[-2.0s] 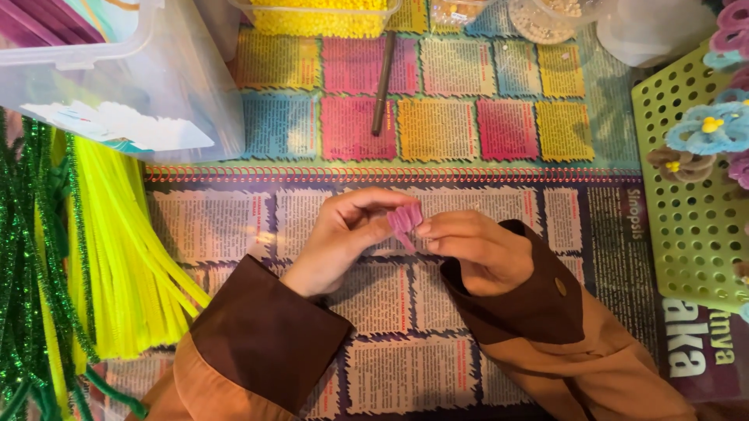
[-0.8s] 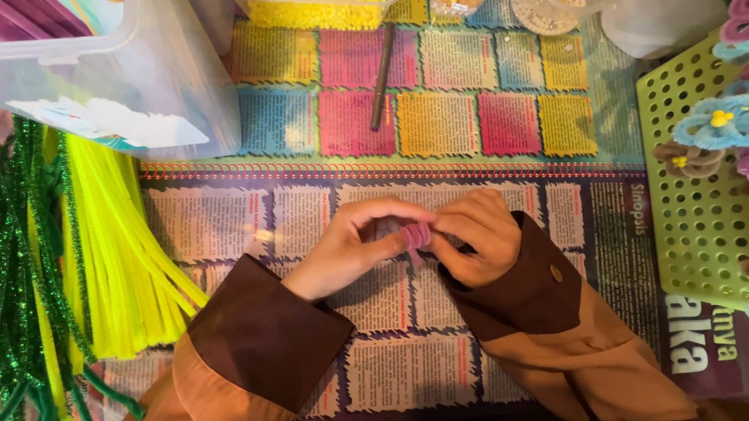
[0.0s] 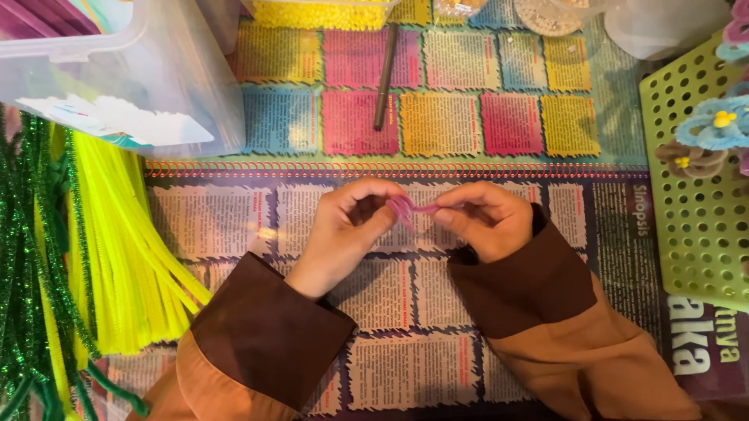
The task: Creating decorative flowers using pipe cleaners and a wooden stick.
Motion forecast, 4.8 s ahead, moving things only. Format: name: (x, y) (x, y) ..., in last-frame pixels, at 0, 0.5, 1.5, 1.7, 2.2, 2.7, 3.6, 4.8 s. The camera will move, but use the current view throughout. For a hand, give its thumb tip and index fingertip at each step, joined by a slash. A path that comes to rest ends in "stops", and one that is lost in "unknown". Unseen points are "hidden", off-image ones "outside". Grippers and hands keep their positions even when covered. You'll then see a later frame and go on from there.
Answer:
purple pipe cleaner flower: (406, 208) (409, 216) (426, 214) (422, 217) (429, 222) (418, 214) (425, 229) (424, 231)
left hand: (395, 210)/(403, 199) (407, 218)/(409, 208) (418, 227)/(418, 209) (409, 221)/(411, 207) (422, 232)/(422, 223) (411, 221)/(408, 210) (412, 235)/(417, 224) (417, 241)/(415, 235)
right hand: (442, 221)/(442, 207) (429, 236)/(426, 226) (436, 230)/(435, 218) (443, 223)/(439, 216) (440, 232)/(450, 233) (432, 232)/(427, 224) (434, 232)/(433, 218) (441, 224)/(439, 216)

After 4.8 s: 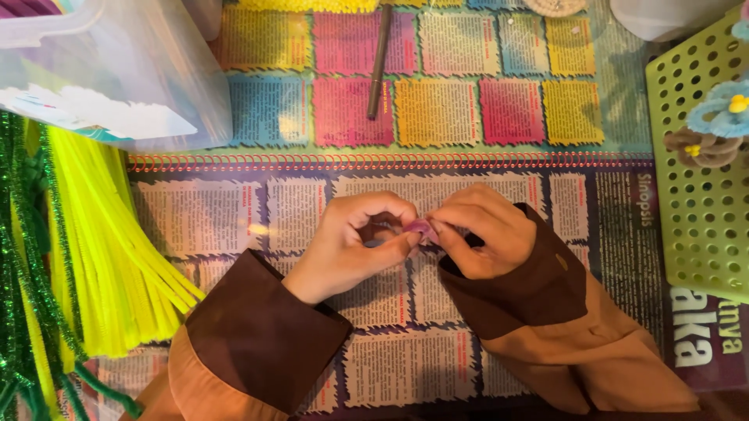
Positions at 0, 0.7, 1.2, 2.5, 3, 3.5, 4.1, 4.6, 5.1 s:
purple pipe cleaner flower: (421, 229) (429, 241) (409, 214) (411, 229) (399, 216) (402, 227) (397, 220) (411, 230) (398, 221)
left hand: (414, 239)/(412, 233) (420, 243)/(426, 243) (383, 229)/(403, 211) (404, 231)/(402, 223) (368, 226)/(390, 205) (377, 231)/(394, 215) (386, 222)/(390, 206) (378, 235)/(397, 220) (381, 221)/(391, 204)
right hand: (439, 221)/(437, 214) (422, 244)/(440, 230) (430, 218)/(422, 220) (423, 226)/(427, 220) (418, 234)/(432, 207) (417, 230)/(430, 225) (427, 225)/(418, 222) (426, 232)/(429, 228) (432, 219)/(426, 221)

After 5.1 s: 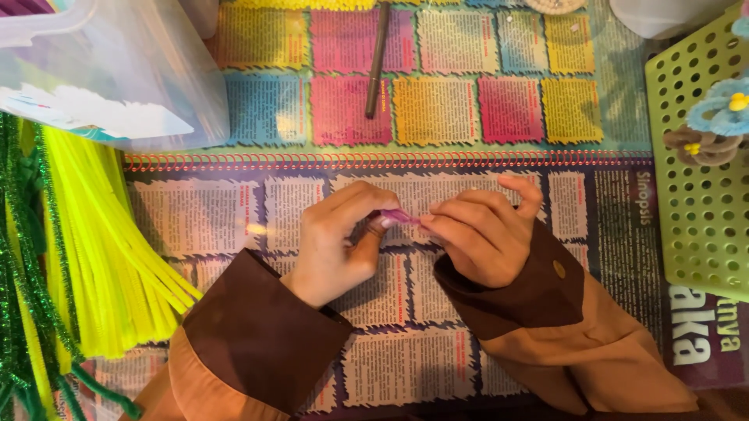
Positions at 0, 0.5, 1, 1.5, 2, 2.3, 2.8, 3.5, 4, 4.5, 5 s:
purple pipe cleaner flower: (399, 218) (405, 216) (404, 213) (416, 220) (427, 218) (431, 218) (420, 216) (425, 212) (411, 200) (422, 215) (419, 229)
left hand: (382, 218)/(392, 201) (374, 233)/(399, 211) (395, 217)/(396, 206) (399, 222)/(408, 206) (410, 231)/(408, 220) (425, 243)/(421, 238) (419, 233)/(409, 190) (418, 227)/(408, 175) (409, 214)/(377, 159) (418, 228)/(407, 174) (412, 227)/(417, 221)
right hand: (433, 215)/(427, 217) (422, 220)/(428, 215) (431, 217)/(438, 211) (417, 237)/(433, 212) (427, 230)/(446, 218) (438, 228)/(454, 234) (443, 222)/(436, 216) (444, 217)/(439, 204) (436, 219)/(436, 205) (430, 225)/(432, 210) (433, 234)/(430, 222)

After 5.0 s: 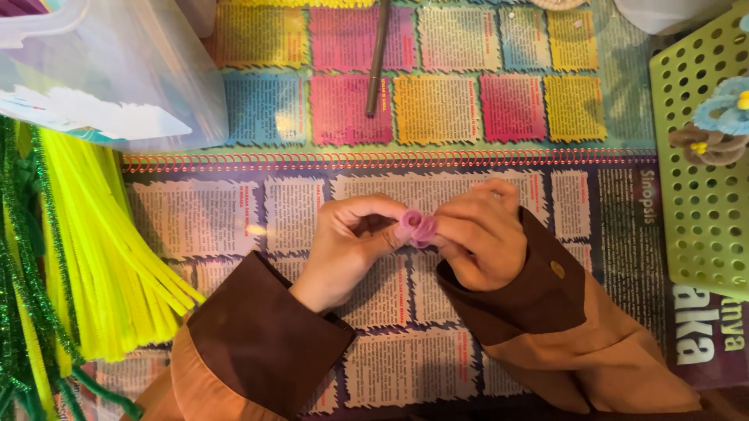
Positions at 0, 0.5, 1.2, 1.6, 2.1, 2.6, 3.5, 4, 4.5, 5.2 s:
left hand: (410, 226)/(415, 220) (408, 221)/(414, 213) (404, 221)/(406, 217) (380, 235)/(406, 221) (411, 226)/(410, 219) (413, 234)/(407, 226) (407, 227)/(407, 225) (413, 256)/(415, 256) (414, 244)/(412, 234) (389, 238)/(418, 230)
right hand: (431, 233)/(428, 221) (431, 224)/(427, 224) (423, 219)/(429, 209) (435, 238)/(425, 245) (425, 233)/(428, 222) (427, 235)/(417, 236) (423, 237)/(426, 227) (429, 249)/(428, 240) (421, 244)/(432, 233) (427, 238)/(420, 240)

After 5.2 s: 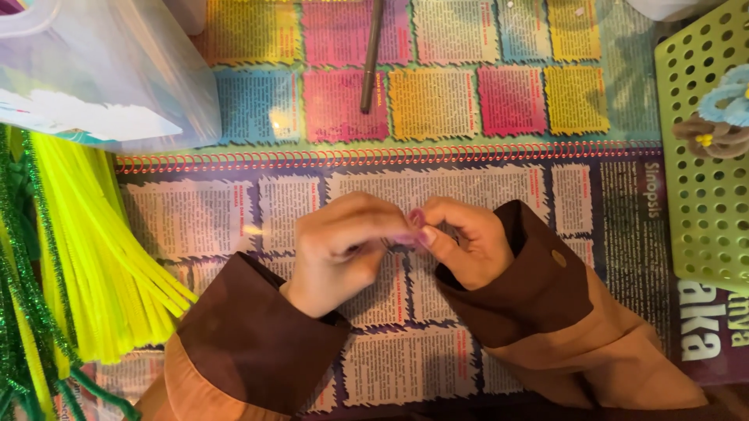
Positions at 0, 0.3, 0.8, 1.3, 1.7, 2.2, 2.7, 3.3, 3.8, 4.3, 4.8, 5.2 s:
purple pipe cleaner flower: (413, 228) (411, 221) (409, 237) (408, 229) (410, 239) (405, 223) (407, 214) (411, 210) (414, 213) (403, 227) (411, 218) (417, 208)
left hand: (384, 236)/(412, 228) (410, 231)/(408, 217) (407, 238)/(409, 245) (406, 232)/(410, 220) (411, 245)/(411, 233) (408, 232)/(406, 216) (404, 225)/(402, 205) (401, 218)/(399, 203) (411, 225)/(404, 215) (398, 217)/(398, 217) (403, 214)/(404, 210) (408, 221)/(409, 206)
right hand: (423, 235)/(417, 237) (423, 236)/(422, 224) (427, 237)/(431, 226) (429, 251)/(423, 241) (424, 244)/(429, 232) (421, 228)/(429, 218) (432, 219)/(425, 222) (416, 234)/(417, 217) (426, 227)/(422, 221) (409, 239)/(413, 227) (424, 220)/(430, 216) (432, 213)/(432, 213)

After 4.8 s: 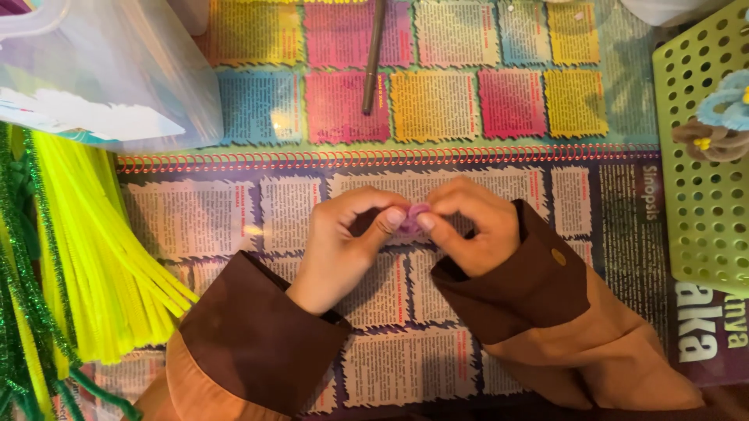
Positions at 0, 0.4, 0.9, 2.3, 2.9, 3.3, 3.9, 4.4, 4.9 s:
purple pipe cleaner flower: (412, 219) (418, 209) (420, 206) (415, 205) (409, 213) (409, 218) (405, 213) (416, 238) (411, 230)
left hand: (404, 214)/(406, 211) (409, 221)/(411, 206) (411, 219)/(411, 199) (402, 215)/(403, 198) (408, 222)/(411, 204) (406, 223)/(409, 207) (396, 217)/(403, 194) (409, 240)/(417, 226) (402, 231)/(411, 218)
right hand: (425, 220)/(431, 217) (433, 214)/(433, 213) (434, 219)/(438, 207) (434, 218)/(436, 193) (433, 221)/(428, 207) (434, 214)/(427, 210) (425, 220)/(417, 205) (425, 229)/(427, 226) (429, 226)/(424, 217)

